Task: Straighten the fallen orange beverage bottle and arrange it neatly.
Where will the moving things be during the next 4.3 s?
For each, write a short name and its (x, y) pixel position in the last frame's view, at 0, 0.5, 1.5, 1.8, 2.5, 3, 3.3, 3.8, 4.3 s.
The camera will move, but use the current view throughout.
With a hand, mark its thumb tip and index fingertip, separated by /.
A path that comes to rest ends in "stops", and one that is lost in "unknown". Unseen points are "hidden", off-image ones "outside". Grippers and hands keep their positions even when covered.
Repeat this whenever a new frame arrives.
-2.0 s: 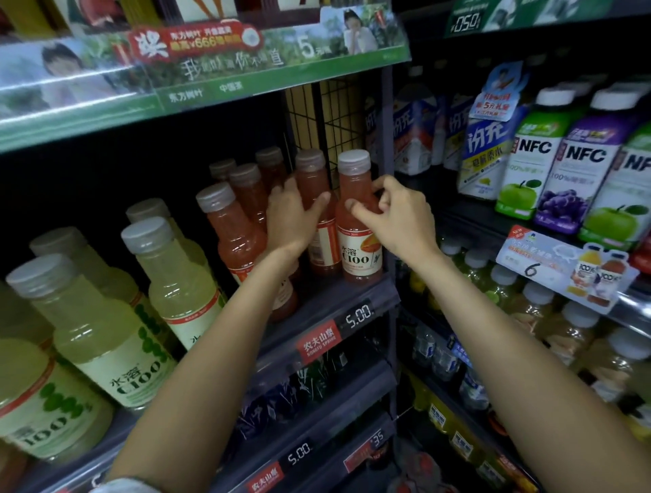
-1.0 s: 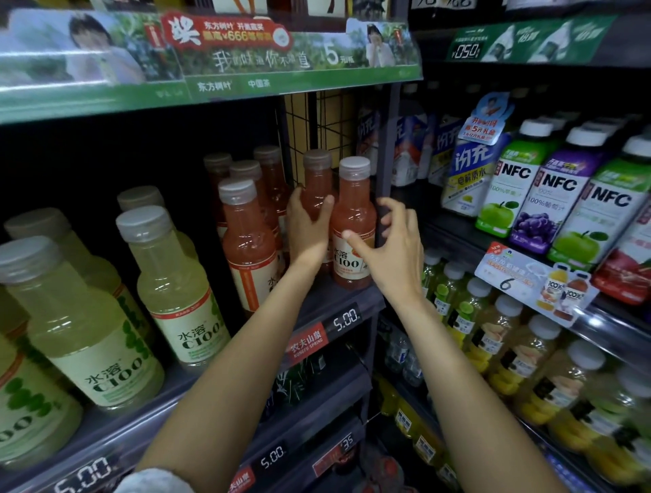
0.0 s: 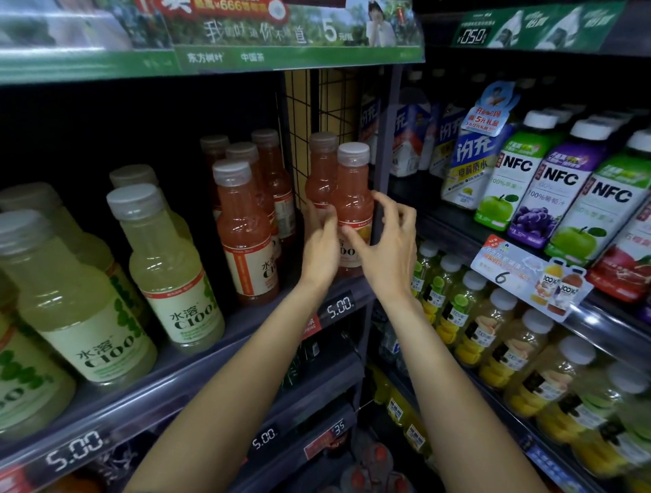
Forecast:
red C100 juice bottle: (247, 236) (242, 230) (296, 230) (295, 229) (297, 228) (357, 231) (366, 245) (374, 253) (373, 247)
red C100 juice bottle: (259, 193) (259, 193) (250, 209) (255, 207) (254, 208) (220, 219) stops
red C100 juice bottle: (276, 185) (276, 185) (276, 185) (276, 185) (276, 185) (276, 185) (268, 169) (280, 186) (290, 199)
left hand: (332, 201)/(331, 193) (271, 248)/(224, 222) (261, 232)/(230, 210) (270, 230)/(238, 215) (273, 234)/(228, 194) (294, 234)/(267, 182) (296, 205)/(266, 167) (295, 221)/(273, 170) (318, 202)/(258, 161)
right hand: (344, 227)/(374, 193) (262, 270)/(280, 223) (287, 262)/(328, 220) (287, 262)/(328, 220) (283, 258)/(325, 215) (334, 264)/(383, 217) (341, 282)/(383, 235) (346, 287)/(388, 240) (346, 280)/(386, 237)

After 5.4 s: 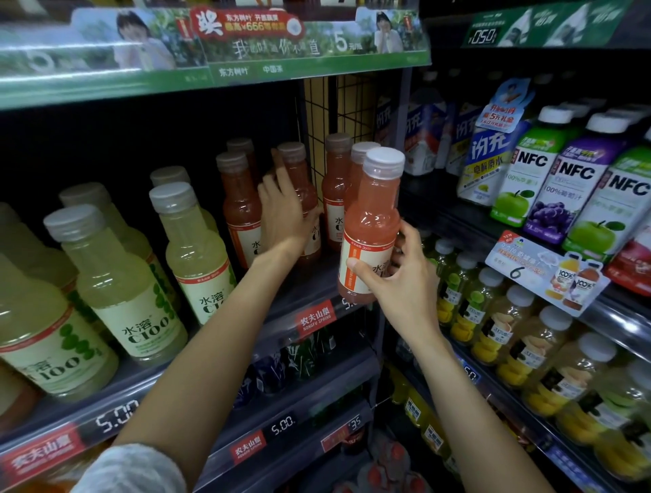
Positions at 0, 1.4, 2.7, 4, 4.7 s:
red C100 juice bottle: (370, 230) (319, 222) stops
red C100 juice bottle: (242, 213) (242, 213) (242, 212) (383, 257) (362, 260)
red C100 juice bottle: (301, 198) (288, 188) stops
red C100 juice bottle: (243, 150) (243, 150) (243, 150) (244, 177) (245, 192)
left hand: (318, 207)/(272, 153) (331, 189)/(279, 158) (214, 264)/(176, 227) (261, 188)/(256, 176) (259, 199)/(257, 173)
right hand: (346, 261)/(385, 218) (304, 248)/(341, 207) (231, 218)/(251, 172) (359, 271)/(412, 217) (338, 274)/(385, 218)

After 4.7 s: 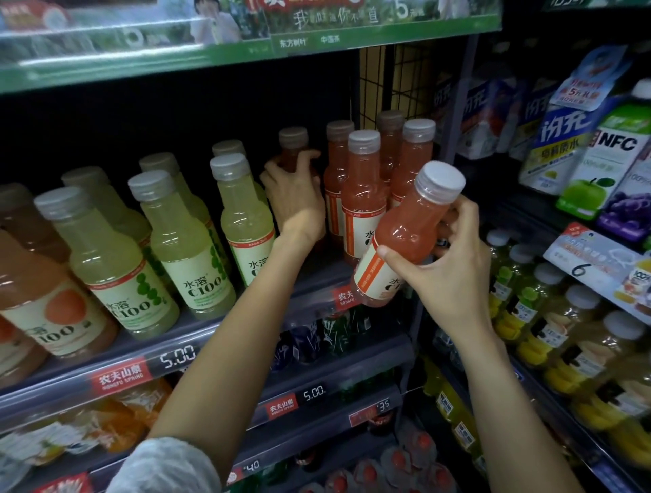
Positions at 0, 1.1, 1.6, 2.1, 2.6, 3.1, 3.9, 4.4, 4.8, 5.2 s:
red C100 juice bottle: (404, 239) (312, 211) (315, 210) (314, 208) (313, 209) (314, 214) (330, 206) (339, 211) stops
green C100 juice bottle: (249, 224) (249, 224) (249, 224) (249, 224) (249, 224) (249, 224) (249, 224) (249, 224) (249, 224) (235, 228)
green C100 juice bottle: (112, 269) (112, 269) (112, 269) (112, 269) (112, 269) (112, 269) (112, 269) (112, 269) (112, 269) (102, 261)
left hand: (306, 175)/(306, 149) (270, 186)/(276, 167) (325, 232)/(288, 181) (342, 232)/(282, 189) (321, 212)/(282, 190) (277, 203)/(276, 196) (298, 197)/(301, 187) (309, 249)/(310, 231) (109, 272)/(81, 241) (119, 254)/(68, 222)
right hand: (378, 250)/(431, 198) (289, 219)/(330, 161) (353, 186)/(352, 169) (368, 199)/(375, 174) (363, 205)/(395, 166) (433, 195)/(452, 167) (436, 188)/(455, 167) (396, 233)/(395, 209) (260, 260)/(278, 222) (231, 249)/(269, 201)

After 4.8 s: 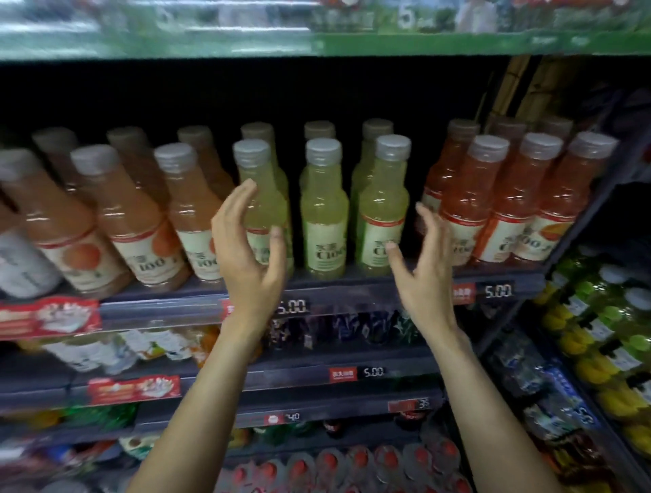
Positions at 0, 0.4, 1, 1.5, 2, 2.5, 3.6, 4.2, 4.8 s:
green C100 juice bottle: (324, 208) (324, 208) (321, 211) (334, 209) stops
green C100 juice bottle: (264, 208) (259, 209) (267, 211) (284, 211) (291, 212) stops
green C100 juice bottle: (368, 163) (368, 163) (367, 160) (374, 153) (375, 154) (376, 132) stops
green C100 juice bottle: (318, 134) (318, 134) (315, 158) (325, 155) (326, 155) (324, 135) stops
green C100 juice bottle: (271, 158) (271, 158) (258, 137) (275, 144) (278, 145) (278, 176) stops
orange C100 juice bottle: (134, 224) (134, 224) (134, 224) (134, 224) (134, 224) (134, 224) (148, 219) (155, 219) (164, 218)
orange C100 juice bottle: (61, 229) (61, 229) (61, 229) (61, 229) (61, 229) (61, 229) (64, 223) (83, 222) (110, 220)
orange C100 juice bottle: (209, 165) (209, 165) (209, 165) (209, 165) (209, 165) (209, 165) (184, 166) (180, 164) (179, 163)
orange C100 juice bottle: (140, 168) (140, 168) (140, 168) (140, 168) (140, 168) (140, 168) (108, 156) (115, 161) (130, 159)
orange C100 juice bottle: (63, 163) (63, 163) (63, 163) (63, 163) (63, 163) (63, 163) (36, 154) (56, 147) (87, 141)
left hand: (282, 222)/(266, 190) (281, 207)/(239, 169) (292, 219)/(258, 182) (314, 217)/(275, 180) (315, 216)/(271, 177) (108, 262)/(96, 235) (71, 232)/(56, 186) (87, 233)/(76, 193) (111, 230)/(101, 189)
right hand: (393, 241)/(416, 208) (364, 224)/(409, 186) (362, 223)/(405, 186) (369, 223)/(407, 184) (371, 230)/(417, 188) (248, 264)/(245, 238) (185, 241)/(218, 196) (188, 242)/(217, 195) (190, 240)/(224, 194)

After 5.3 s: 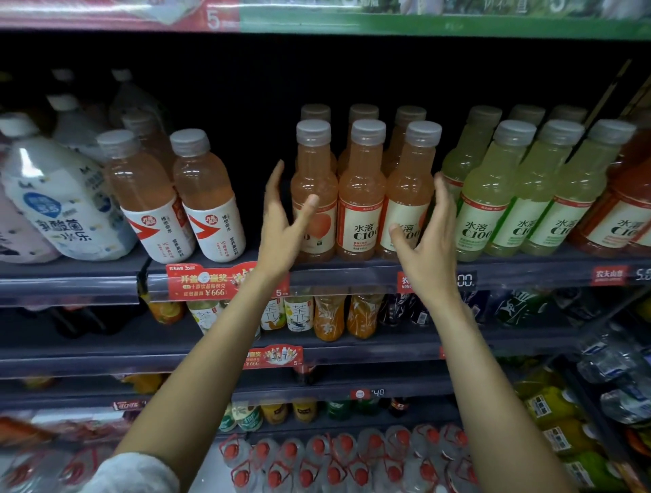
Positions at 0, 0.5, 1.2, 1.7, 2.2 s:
orange vitamin water bottle with white label: (207, 198) (207, 198) (218, 198) (222, 198) (226, 200)
orange vitamin water bottle with white label: (148, 199) (148, 199) (172, 199) (185, 199) (183, 200)
left hand: (321, 197)/(288, 165) (98, 232)/(74, 206) (124, 180)/(167, 180) (133, 180)/(169, 178) (130, 180)/(173, 179)
right hand: (395, 222)/(437, 178) (269, 262)/(263, 223) (204, 233)/(238, 191) (201, 223)/(238, 188) (208, 225)/(243, 190)

